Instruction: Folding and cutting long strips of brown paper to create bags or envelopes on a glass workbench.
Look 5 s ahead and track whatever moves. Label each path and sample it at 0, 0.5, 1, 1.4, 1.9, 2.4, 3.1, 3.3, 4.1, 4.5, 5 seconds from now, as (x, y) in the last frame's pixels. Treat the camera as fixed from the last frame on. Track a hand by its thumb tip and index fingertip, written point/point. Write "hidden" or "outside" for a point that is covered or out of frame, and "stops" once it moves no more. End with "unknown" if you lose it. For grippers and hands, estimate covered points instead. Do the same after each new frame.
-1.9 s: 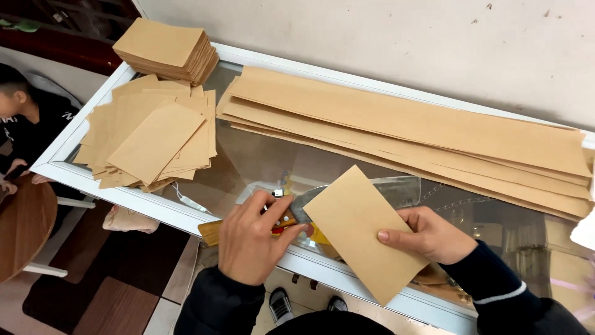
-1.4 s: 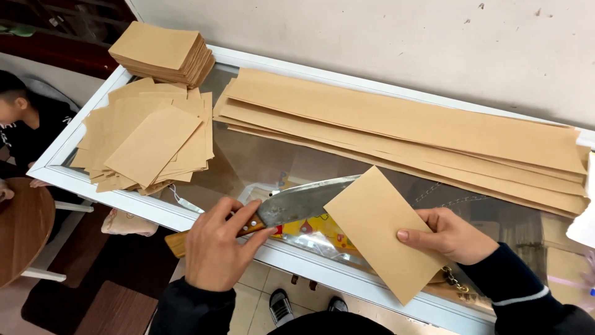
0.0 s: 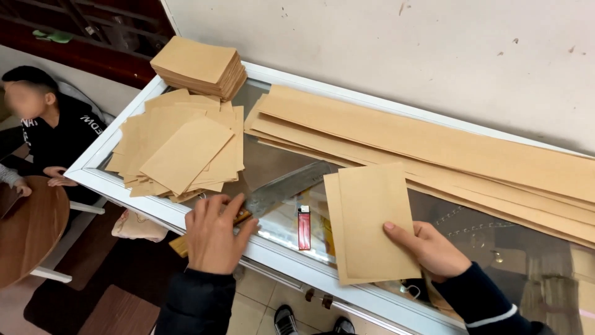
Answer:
wooden-handled knife: (253, 206) (250, 205) (247, 205) (237, 203) (271, 192) stops
small brown paper sheets: (372, 223) (284, 180) (198, 143) stops
long brown paper strip: (437, 144) (437, 144) (437, 144) (413, 136) (412, 133) (369, 206) (306, 225) (308, 238) (278, 216) (362, 245) (360, 255)
left hand: (257, 223)/(243, 197) (245, 211)/(227, 165) (178, 189)/(159, 165) (226, 221)/(229, 202) (252, 225)/(248, 207) (290, 203)/(289, 193) (191, 194)/(201, 196) (168, 188)/(170, 182) (304, 204)/(300, 192) (426, 280)/(454, 252) (441, 291)/(443, 262)
right hand: (387, 225)/(374, 241) (320, 203)/(315, 212) (331, 184)/(326, 176) (370, 155)/(372, 142) (379, 149)/(384, 149) (313, 231)/(302, 215) (373, 241)/(382, 237) (413, 263)/(436, 263) (504, 259)/(490, 266) (489, 272)/(478, 269) (492, 273)/(501, 286)

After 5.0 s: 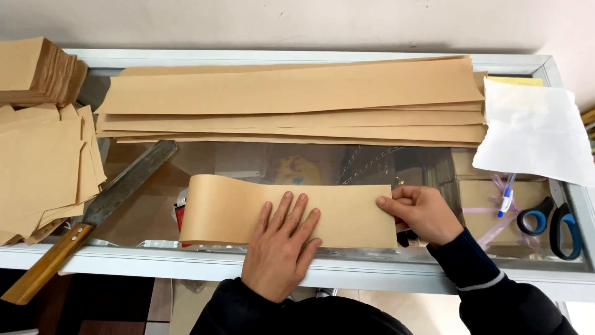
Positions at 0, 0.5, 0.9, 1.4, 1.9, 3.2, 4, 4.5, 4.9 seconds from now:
long brown paper strip: (290, 214) (288, 213) (288, 214) (289, 216) (288, 216) (289, 218) (353, 199) (347, 200) (310, 202)
left hand: (319, 239)/(318, 209) (322, 240)/(320, 212) (324, 241)/(321, 213) (326, 241)/(320, 215) (326, 240)/(319, 216) (327, 242)/(319, 218) (261, 227)/(262, 195) (252, 228)/(253, 194) (244, 228)/(241, 190)
right hand: (378, 200)/(388, 209) (382, 201)/(389, 209) (383, 201)/(387, 210) (383, 200)/(390, 209) (382, 220)/(391, 228) (384, 202)/(388, 209) (445, 182)/(445, 189) (436, 174)/(449, 175) (261, 210)/(253, 191)

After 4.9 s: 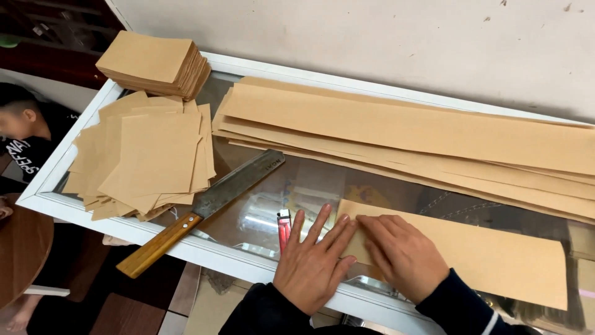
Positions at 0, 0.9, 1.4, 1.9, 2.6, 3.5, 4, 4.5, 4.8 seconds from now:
red lighter: (284, 230) (296, 228) (324, 216) (343, 191) (340, 218) (312, 241) (300, 238) stops
long brown paper strip: (451, 253) (446, 251) (453, 254) (453, 253) (454, 252) (452, 254) (444, 270) (408, 298) (377, 287)
left hand: (355, 258)/(355, 218) (302, 236)/(289, 210) (328, 225)/(326, 214) (339, 196)/(335, 195) (335, 228)/(337, 216) (312, 247)/(298, 210) (344, 244)/(326, 211) (322, 242)/(323, 241) (279, 251)/(284, 255)
right hand: (365, 242)/(359, 220) (350, 251)/(350, 225) (354, 258)/(352, 232) (350, 257)/(353, 233) (356, 254)/(351, 230) (403, 249)/(416, 202) (413, 245)/(426, 246) (388, 284)/(385, 290) (357, 277)/(349, 277)

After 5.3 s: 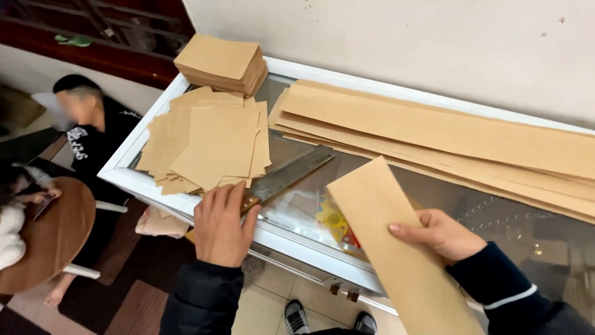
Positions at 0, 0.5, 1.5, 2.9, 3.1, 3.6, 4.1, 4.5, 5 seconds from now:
wooden-handled knife: (260, 191) (255, 197) (292, 213) (289, 213) (288, 212) (288, 213) (308, 215) (332, 210) (310, 217)
long brown paper strip: (404, 256) (418, 259) (452, 257) (451, 257) (452, 257) (451, 257) (436, 256) (417, 260) (442, 258)
left hand: (258, 208)/(245, 186) (248, 215)/(242, 187) (290, 232)/(275, 214) (287, 232)/(273, 214) (287, 232)/(272, 214) (288, 232)/(272, 215) (308, 235)/(293, 214) (336, 226)/(319, 205) (311, 238)/(295, 216)
right hand: (382, 232)/(391, 243) (418, 223)/(408, 238) (444, 213)/(434, 231) (444, 214)/(434, 230) (444, 213)/(435, 230) (444, 213)/(435, 230) (423, 217)/(415, 227) (402, 231)/(395, 240) (426, 228)/(420, 239)

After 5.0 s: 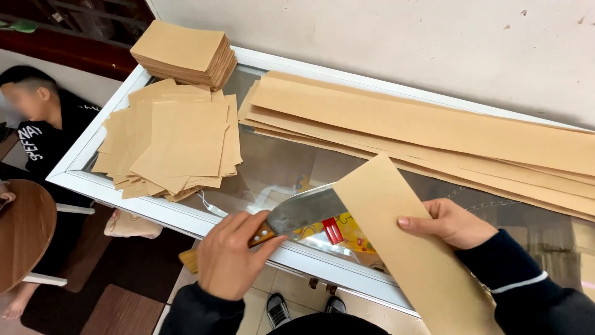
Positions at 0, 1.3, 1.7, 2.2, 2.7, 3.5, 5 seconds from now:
wooden-handled knife: (284, 218) (288, 226) (307, 217) (284, 226) (307, 221) (240, 200) (241, 215)
long brown paper strip: (416, 253) (416, 257) (399, 260) (424, 261) (402, 268) (433, 235) (352, 222)
left hand: (285, 240)/(269, 217) (289, 246)/(272, 222) (309, 235)/(291, 212) (288, 247)/(269, 223) (308, 239)/(290, 214) (248, 216)/(227, 201) (290, 205)/(286, 208)
right hand: (401, 224)/(395, 234) (399, 230)/(396, 240) (383, 236)/(378, 243) (405, 236)/(398, 246) (386, 247)/(384, 255) (414, 211)/(420, 208) (435, 244)/(439, 246)

